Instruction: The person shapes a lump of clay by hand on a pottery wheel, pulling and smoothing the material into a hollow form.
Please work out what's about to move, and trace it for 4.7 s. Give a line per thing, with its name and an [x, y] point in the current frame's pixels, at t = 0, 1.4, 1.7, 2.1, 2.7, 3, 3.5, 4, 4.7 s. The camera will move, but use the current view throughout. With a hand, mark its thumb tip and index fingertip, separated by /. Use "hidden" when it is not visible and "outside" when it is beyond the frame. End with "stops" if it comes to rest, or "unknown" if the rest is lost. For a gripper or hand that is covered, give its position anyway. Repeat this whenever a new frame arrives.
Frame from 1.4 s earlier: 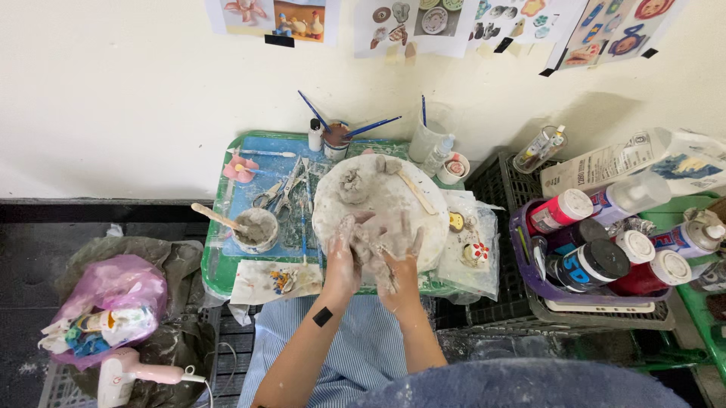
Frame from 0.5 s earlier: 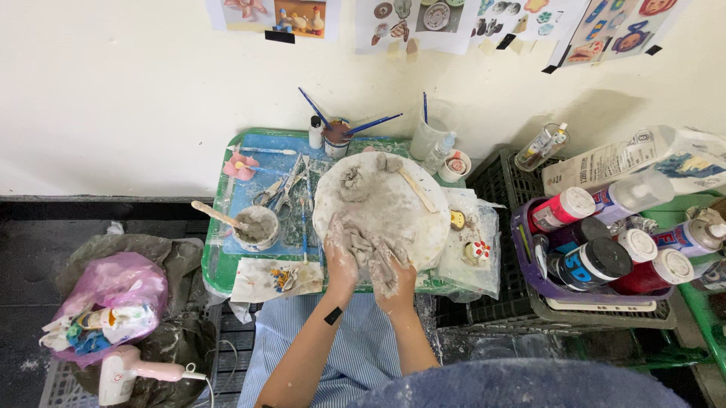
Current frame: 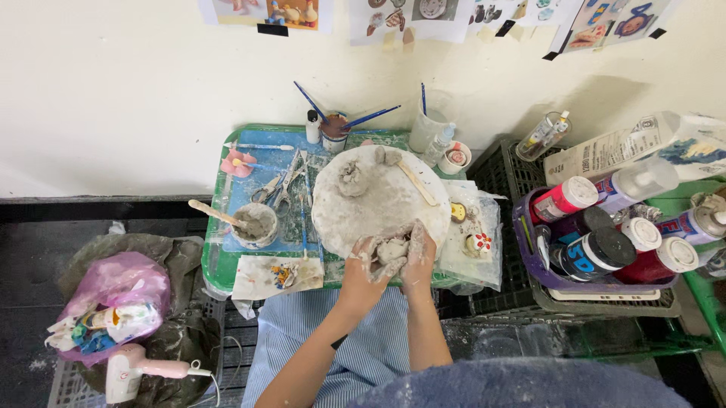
smooth gray clay lump: [391, 250] [407, 239] [433, 238] [396, 233] [374, 228] [378, 218] [381, 224] [421, 216] [396, 234]
left hand: [394, 267]/[382, 238] [364, 248]/[388, 246] [348, 246]/[355, 239] [363, 268]/[355, 236] [355, 265]/[344, 229] [355, 259]/[343, 231] [351, 260]/[343, 231] [352, 259]/[341, 235] [352, 257]/[345, 230]
right hand: [418, 230]/[400, 232] [407, 227]/[399, 217] [448, 226]/[445, 221] [392, 229]/[407, 213] [365, 216]/[380, 205] [367, 216]/[377, 200] [406, 228]/[420, 201] [432, 194]/[433, 186] [403, 215]/[394, 216]

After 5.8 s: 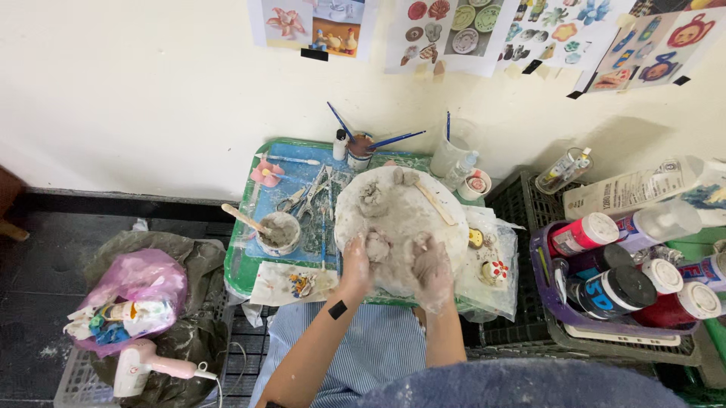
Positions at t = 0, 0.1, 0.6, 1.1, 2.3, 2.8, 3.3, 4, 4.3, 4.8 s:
smooth gray clay lump: [378, 247] [394, 257] [426, 258] [427, 249] [416, 252] [419, 251] [398, 235] [367, 250] stops
paint-stained paper towel: [295, 284] [295, 284] [295, 284] [295, 284] [295, 284] [295, 284] [295, 284] [278, 287] [281, 289] [253, 286]
left hand: [361, 228]/[378, 228] [367, 235]/[380, 233] [368, 242]/[379, 246] [404, 282]/[405, 253] [400, 277]/[393, 251] [391, 287]/[383, 252] [298, 287]/[295, 268] [243, 298]/[231, 287] [269, 305]/[260, 287] [258, 306]/[244, 286]
right hand: [438, 238]/[418, 236] [426, 235]/[401, 237] [421, 246]/[416, 247] [436, 242]/[427, 233] [444, 251]/[423, 235] [428, 238]/[426, 236] [383, 246]/[404, 221] [322, 303]/[327, 290] [309, 306]/[318, 288] [271, 304]/[272, 291]

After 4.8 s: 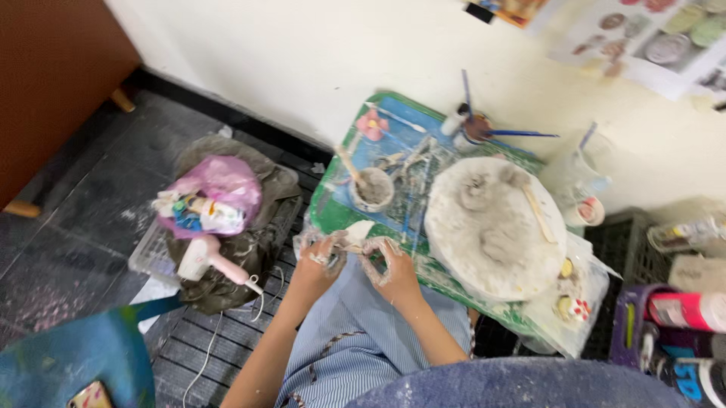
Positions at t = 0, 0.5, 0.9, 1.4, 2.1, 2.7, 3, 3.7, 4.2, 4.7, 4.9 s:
smooth gray clay lump: [499, 245] [499, 245] [499, 245] [499, 245] [499, 245] [489, 227] [555, 255] [535, 259] [526, 266] [548, 263] [559, 264]
paint-stained paper towel: [353, 237] [231, 229] [252, 218] [213, 206] [205, 220] [251, 229] stops
round white pottery wheel: [496, 228] [496, 228] [496, 228] [496, 228] [496, 228] [496, 228] [509, 224] [534, 233] stops
left hand: [344, 256]/[340, 233] [238, 222]/[230, 215] [250, 223]/[241, 217] [225, 202]/[217, 193] [221, 216]/[212, 208] [394, 240]/[403, 220] [452, 261]/[463, 231] [497, 255]/[496, 245] [494, 255]/[490, 238] [497, 254]/[490, 252] [499, 253]/[503, 244]
right hand: [364, 260]/[369, 249] [294, 228]/[297, 220] [259, 194]/[260, 185] [244, 199]/[251, 190] [299, 229]/[290, 214] [465, 239]/[481, 221] [527, 252]/[539, 245] [508, 262]/[515, 251] [517, 259]/[519, 250] [531, 251]/[542, 236] [536, 244]/[539, 238]

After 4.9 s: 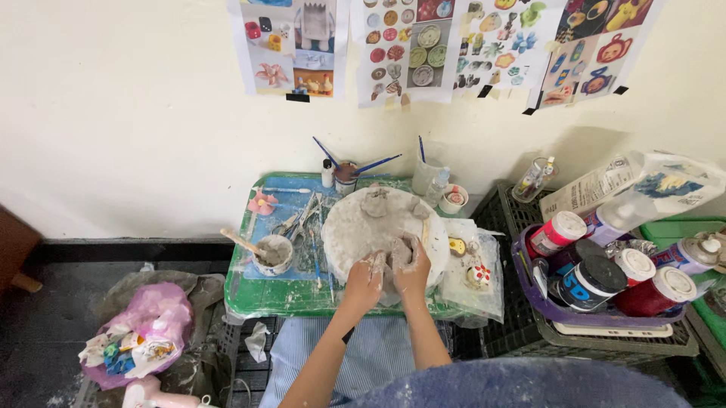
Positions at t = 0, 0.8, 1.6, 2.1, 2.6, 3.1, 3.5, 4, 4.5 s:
smooth gray clay lump: [397, 253] [374, 259] [398, 266] [402, 283] [396, 284] [394, 276] [374, 271] [369, 284] [383, 281]
left hand: [379, 267]/[382, 258] [351, 241]/[357, 240] [363, 282]/[368, 266] [414, 282]/[420, 254] [412, 287]/[418, 262] [373, 258]/[394, 256] [366, 256]/[376, 247] [361, 271]/[366, 270] [316, 271]/[348, 239]
right hand: [398, 246]/[400, 240] [380, 253]/[387, 227] [417, 254]/[402, 256] [440, 265]/[446, 232] [443, 283]/[460, 240] [400, 259]/[391, 266] [399, 266]/[387, 247] [372, 288]/[366, 261] [385, 271]/[377, 282]

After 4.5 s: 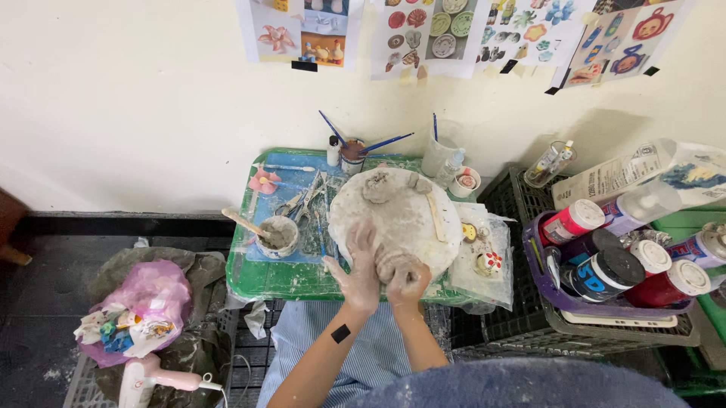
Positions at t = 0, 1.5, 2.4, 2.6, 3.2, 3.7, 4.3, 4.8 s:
smooth gray clay lump: [397, 269] [415, 251] [425, 254] [395, 260] [380, 252] [388, 265] [405, 267] [395, 262]
left hand: [325, 256]/[358, 222] [470, 247]/[448, 185] [423, 242]/[408, 202] [393, 245]/[388, 191] [375, 241]/[400, 206] [375, 249]/[383, 247] [406, 271]/[404, 251] [396, 279]/[388, 244]
right hand: [398, 257]/[389, 268] [439, 248]/[445, 196] [464, 249]/[475, 192] [440, 262]/[441, 203] [402, 255]/[416, 208] [392, 268]/[390, 237] [402, 271]/[402, 248] [392, 262]/[392, 244]

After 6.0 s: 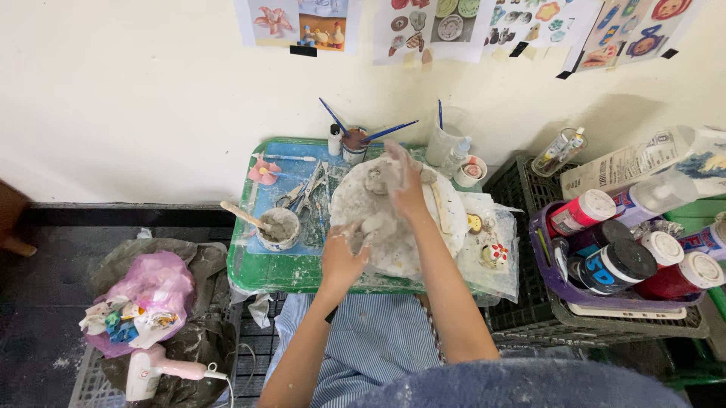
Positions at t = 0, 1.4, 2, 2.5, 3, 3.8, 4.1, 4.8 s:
smooth gray clay lump: [374, 224] [374, 224] [374, 224] [374, 228] [359, 222] [397, 237] [402, 244] [381, 235]
rough gray clay lump: [380, 180] [386, 237] [365, 190] [371, 193] stops
gray clay chunk: hidden hidden [422, 212] [428, 216] [413, 224] hidden hidden hidden
left hand: [371, 238]/[360, 220] [382, 247]/[373, 227] [377, 207]/[371, 178] [377, 245]/[370, 214] [364, 226]/[366, 206] [404, 251]/[393, 219] [413, 245]/[389, 233] [373, 238]/[366, 221]
right hand: [373, 174]/[388, 145] [413, 211]/[393, 216] [442, 206]/[424, 198] [448, 205]/[432, 207] [432, 210]/[421, 201] [424, 218]/[397, 208] [436, 223]/[407, 237] [393, 236]/[396, 210]

